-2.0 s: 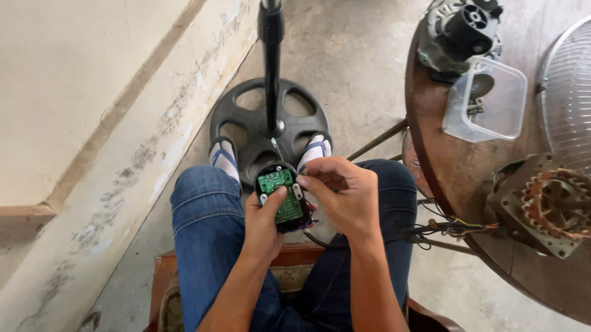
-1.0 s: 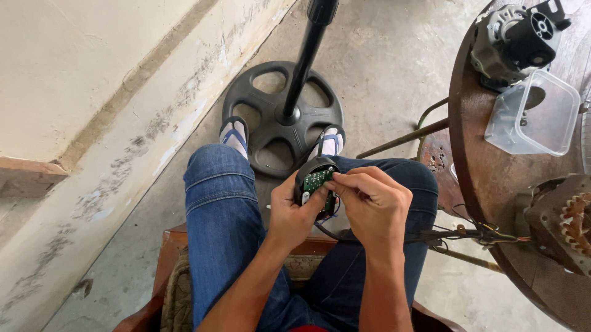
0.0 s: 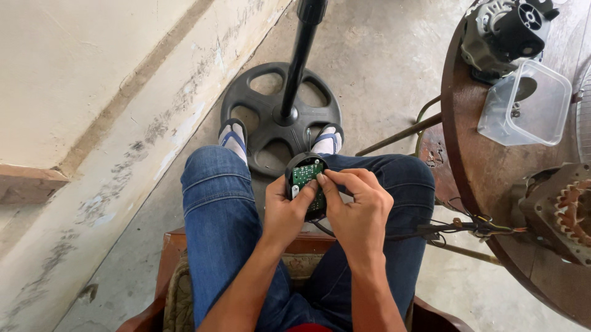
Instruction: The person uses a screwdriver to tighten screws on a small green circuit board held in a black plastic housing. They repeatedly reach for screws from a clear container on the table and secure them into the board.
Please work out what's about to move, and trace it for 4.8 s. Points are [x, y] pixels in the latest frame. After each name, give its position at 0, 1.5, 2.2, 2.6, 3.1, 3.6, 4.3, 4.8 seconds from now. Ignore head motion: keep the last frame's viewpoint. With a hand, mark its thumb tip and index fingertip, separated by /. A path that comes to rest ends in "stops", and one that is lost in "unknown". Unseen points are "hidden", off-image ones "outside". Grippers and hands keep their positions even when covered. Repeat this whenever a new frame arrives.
green circuit board in black housing: [307, 186] [323, 188] [329, 200] [327, 202] [303, 195] [300, 202] [296, 189] [301, 189]
black-handled screwdriver: [328, 158] [328, 158] [328, 158] [328, 158] [328, 158] [314, 168] [350, 177] [380, 177]
left hand: [315, 182]/[320, 179] [323, 193]/[341, 177] [331, 206]/[343, 188] [331, 207]/[341, 190] [302, 201]/[306, 186] [299, 207]/[306, 194] [297, 196]/[311, 176] [301, 193]/[312, 173]
right hand: [324, 175]/[328, 168] [477, 148]/[488, 148] [465, 156]/[477, 167] [468, 160]/[496, 156] [366, 165]/[368, 153] [325, 174]/[311, 175] [351, 181]/[363, 162] [391, 179]/[440, 163]

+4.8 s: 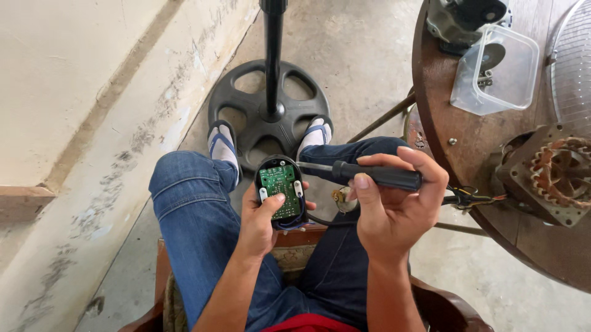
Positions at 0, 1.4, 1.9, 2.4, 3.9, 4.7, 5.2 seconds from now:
black-handled screwdriver: [356, 172] [329, 179] [327, 176] [319, 171] [322, 168] [312, 166] [308, 164]
right hand: [360, 175]/[406, 155] [322, 179]/[357, 160] [319, 172]/[343, 156] [309, 176]/[322, 147] [320, 167]/[330, 152] [303, 165]/[318, 148] [300, 170]/[304, 148]

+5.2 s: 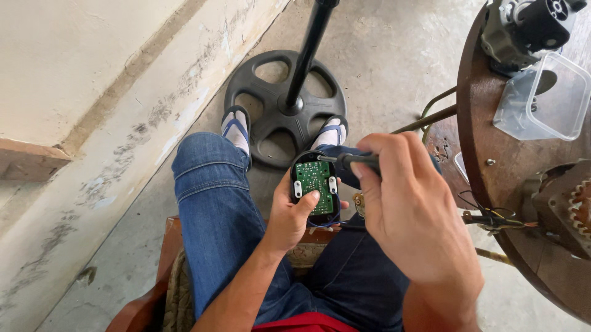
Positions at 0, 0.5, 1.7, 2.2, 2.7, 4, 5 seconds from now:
black-handled screwdriver: [356, 161] [353, 166] [374, 178] [381, 188] [384, 195] [376, 197] [378, 192]
left hand: [318, 190]/[322, 162] [318, 189]/[320, 167] [311, 188]/[300, 164] [316, 193]/[309, 167] stops
right hand: [360, 167]/[369, 144] [355, 171]/[373, 150] [383, 179]/[399, 166] [390, 193]/[414, 178] [394, 197]/[412, 184] [380, 200]/[396, 187] [382, 194]/[407, 177]

